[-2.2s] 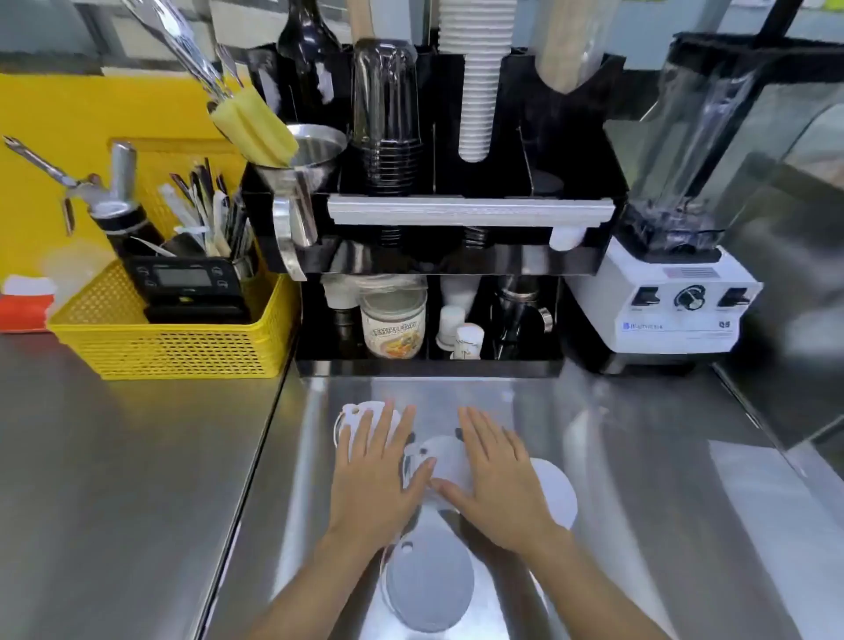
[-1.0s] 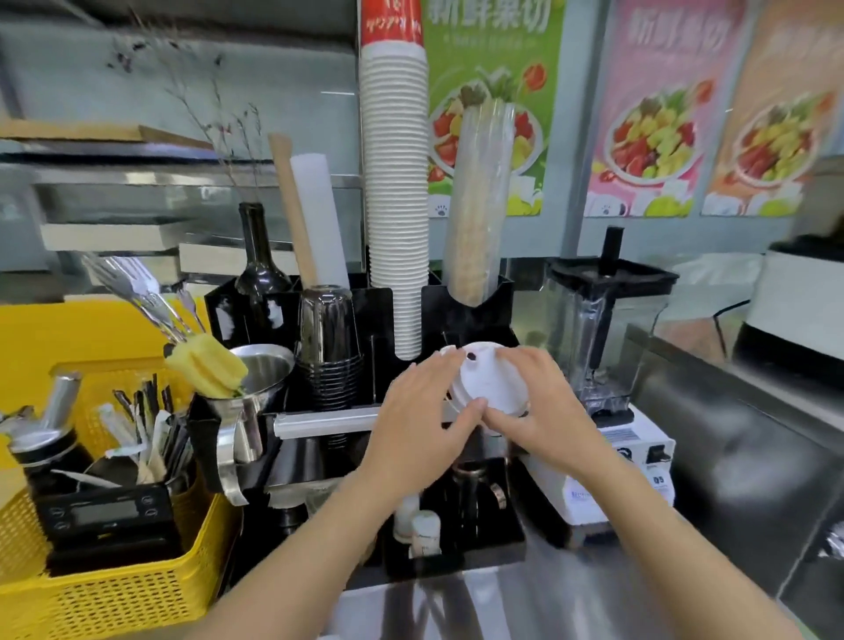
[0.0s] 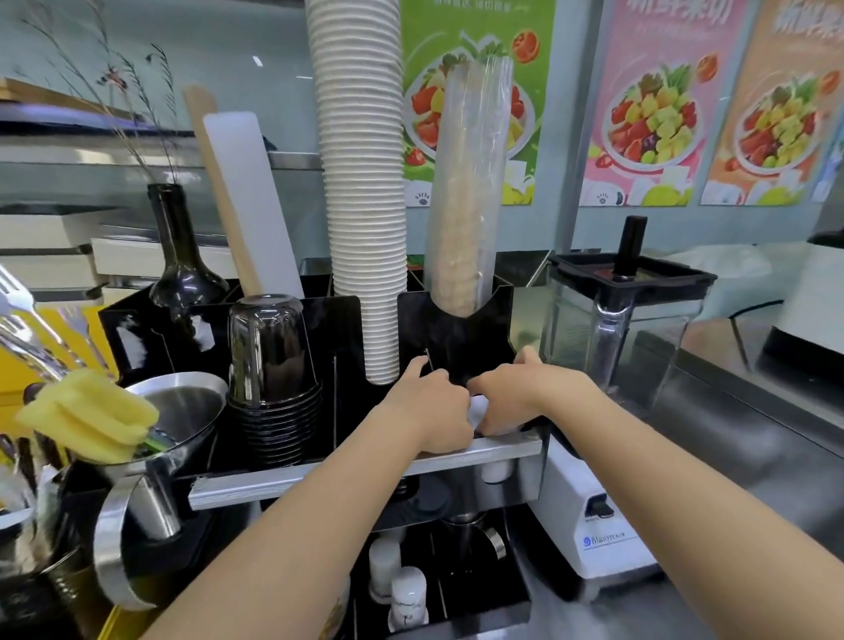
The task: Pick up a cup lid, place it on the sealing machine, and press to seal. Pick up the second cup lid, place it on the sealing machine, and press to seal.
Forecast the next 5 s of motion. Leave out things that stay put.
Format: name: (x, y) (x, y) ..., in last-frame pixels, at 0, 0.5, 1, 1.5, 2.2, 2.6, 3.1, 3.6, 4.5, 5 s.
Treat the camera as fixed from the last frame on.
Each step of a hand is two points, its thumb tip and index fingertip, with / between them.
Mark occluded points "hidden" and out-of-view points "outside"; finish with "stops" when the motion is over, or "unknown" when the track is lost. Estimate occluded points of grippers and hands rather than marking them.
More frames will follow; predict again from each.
white plastic cup lid: (477, 410) (476, 422) (492, 452) (492, 452) (492, 452) hidden hidden hidden hidden hidden
white plastic cup lid: outside outside outside outside outside (517, 400) (485, 386) (475, 414) (471, 432) hidden
left hand: (460, 404)/(451, 421) (457, 416)/(456, 423) (467, 597)/(451, 520) outside outside/(502, 549) (496, 407)/(485, 337) (455, 385)/(473, 345) (453, 412)/(451, 414) (444, 437)/(433, 380) outside
right hand: (487, 416)/(485, 412) (492, 421)/(486, 420) (511, 572)/(523, 477) outside outside/(537, 565) (499, 427)/(509, 344) (475, 407)/(466, 348) (484, 435)/(469, 413) (479, 428)/(473, 352) outside

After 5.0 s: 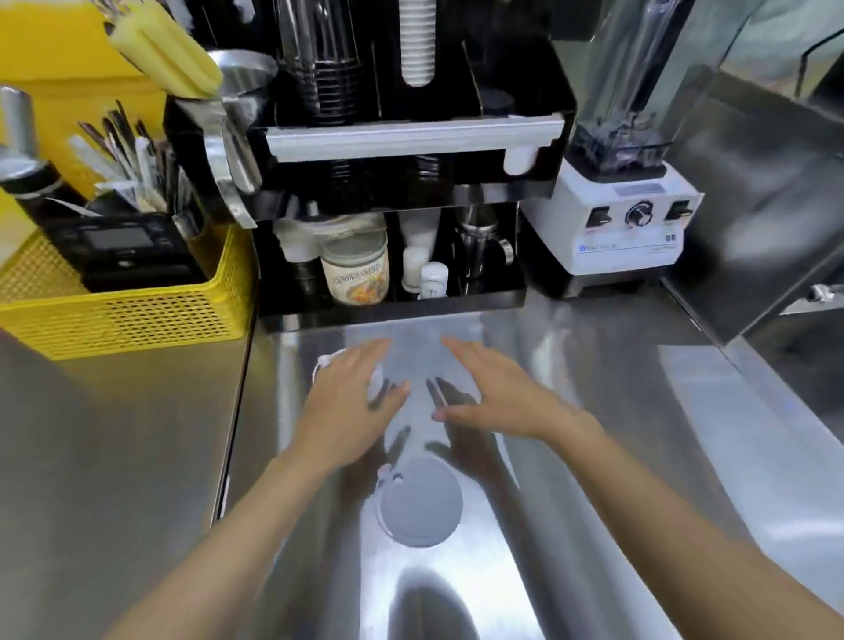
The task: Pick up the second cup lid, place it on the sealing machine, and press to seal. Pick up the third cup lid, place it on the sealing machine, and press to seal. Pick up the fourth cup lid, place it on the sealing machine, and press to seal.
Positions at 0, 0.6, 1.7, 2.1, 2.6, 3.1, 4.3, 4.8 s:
white plastic cup lid: (419, 501) (420, 495) (526, 57) (513, 104) (508, 124) (507, 127) (509, 116) (509, 116)
white plastic cup lid: (346, 373) (346, 373) hidden hidden hidden hidden (344, 375) (351, 350)
left hand: (413, 382)/(390, 337) (426, 530)/(410, 448) (516, 54)/(522, 3) (508, 100)/(502, 87) (498, 104)/(500, 119) (494, 103)/(483, 131) (351, 397)/(330, 348) (354, 361)/(340, 328)
right hand: (430, 410)/(440, 330) (413, 533)/(413, 447) (512, 73)/(516, 19) (505, 114)/(494, 81) (514, 129)/(506, 122) (528, 125)/(514, 133) (345, 401)/(360, 336) (343, 365)/(361, 320)

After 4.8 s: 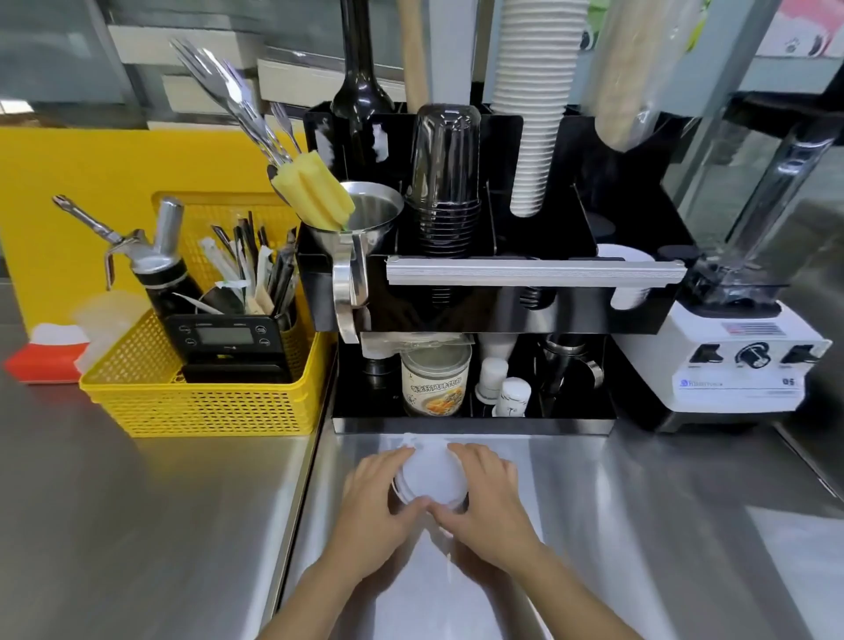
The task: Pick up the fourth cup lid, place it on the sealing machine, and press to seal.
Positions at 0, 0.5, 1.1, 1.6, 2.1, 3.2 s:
white plastic cup lid: (430, 475) (500, 400) (638, 254) (650, 211) (625, 237) (617, 250)
left hand: (437, 496)/(420, 447) (476, 400)/(466, 369) (623, 251)/(595, 202) (662, 225)/(635, 178) (661, 260)/(623, 235) (650, 262)/(598, 264)
right hand: (423, 497)/(442, 441) (491, 435)/(518, 369) (630, 287)/(654, 215) (642, 223)/(650, 184) (623, 252)/(619, 235) (640, 264)/(603, 249)

